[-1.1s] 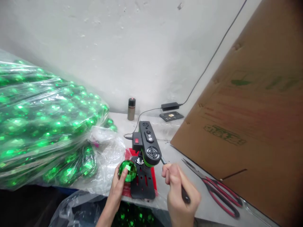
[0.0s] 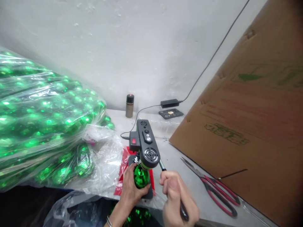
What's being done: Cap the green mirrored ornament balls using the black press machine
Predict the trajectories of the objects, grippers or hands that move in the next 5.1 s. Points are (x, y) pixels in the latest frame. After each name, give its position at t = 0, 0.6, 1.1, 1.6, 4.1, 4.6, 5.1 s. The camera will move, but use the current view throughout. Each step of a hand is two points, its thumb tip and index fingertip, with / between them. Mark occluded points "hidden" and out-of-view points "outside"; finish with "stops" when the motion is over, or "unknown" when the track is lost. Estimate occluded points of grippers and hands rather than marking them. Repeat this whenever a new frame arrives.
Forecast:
green mirrored ornament ball: hidden hidden hidden hidden (108, 141) (129, 172) (139, 173)
left hand: (145, 183)/(135, 164) (146, 183)/(136, 164) (145, 182)/(136, 164) (145, 182)/(137, 164) (106, 132)/(106, 133) (132, 174)/(122, 163) (141, 178)/(130, 164)
right hand: (169, 177)/(161, 193) (169, 183)/(159, 199) stops

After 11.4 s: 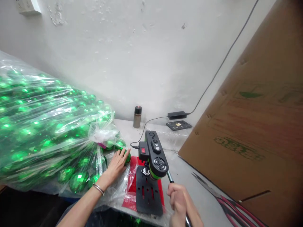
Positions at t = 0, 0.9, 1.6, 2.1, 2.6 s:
green mirrored ornament ball: (125, 156) (139, 182) (148, 191) stops
press lever with black grip: hidden (184, 194) (184, 195) (181, 201) (180, 202)
left hand: (122, 166)/(128, 149) (140, 183)/(132, 174) (151, 200)/(141, 178) (153, 200)/(144, 178) (153, 202)/(143, 178)

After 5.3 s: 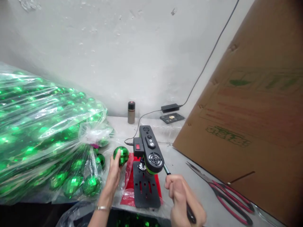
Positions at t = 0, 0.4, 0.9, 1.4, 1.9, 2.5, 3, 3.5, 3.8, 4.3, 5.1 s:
green mirrored ornament ball: (121, 155) (135, 178) (144, 186) (149, 182) (148, 182) (147, 182) (148, 182) (147, 182) (148, 182) hidden hidden
green mirrored ornament ball: (99, 161) (99, 161) (99, 161) (99, 161) (99, 161) (99, 161) (99, 161) (99, 161) (99, 161) (99, 161) (115, 163)
press lever with black grip: (178, 191) (180, 188) (180, 190) (180, 191) (176, 193) (175, 193) (175, 194) (172, 196) (178, 191) (177, 191) (175, 192)
left hand: (119, 149)/(119, 150) (133, 177)/(123, 169) (144, 194)/(134, 177) (151, 191)/(140, 171) (150, 194)/(141, 174) (150, 194)/(140, 174) (150, 193)/(140, 173) (151, 194)/(141, 173) (150, 193)/(141, 172) (124, 186)/(122, 175) (119, 166)/(112, 154)
right hand: (176, 178)/(168, 197) (176, 174)/(169, 195) (175, 179)/(169, 196) (175, 181)/(169, 197) (175, 189)/(168, 206) (177, 190)/(168, 205) (175, 189)/(167, 206) (173, 193)/(165, 211) (175, 181)/(166, 197) unknown

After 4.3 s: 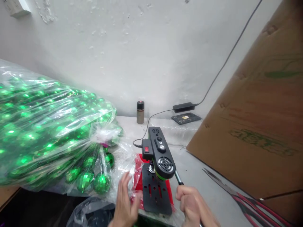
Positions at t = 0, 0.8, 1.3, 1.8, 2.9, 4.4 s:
green mirrored ornament ball: (108, 161) (123, 163) (132, 170) (142, 176) (143, 181) (157, 187)
left hand: (133, 187)/(130, 175) (127, 167)/(121, 154) (135, 165)/(126, 159) (141, 173)/(137, 169) (142, 183)/(137, 173) (161, 196)/(151, 173)

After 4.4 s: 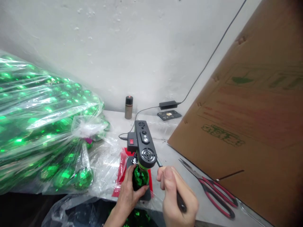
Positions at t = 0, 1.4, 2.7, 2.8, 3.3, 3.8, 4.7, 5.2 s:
press lever with black grip: (171, 183) (171, 183) (171, 185) (171, 185) (168, 189) (167, 190) stops
right hand: (165, 171)/(159, 187) (166, 171)/(160, 190) (167, 170)/(159, 189) (167, 171)/(159, 190) (166, 180)/(157, 194) (165, 184)/(157, 200) (165, 186)/(157, 202) (166, 187)/(157, 201)

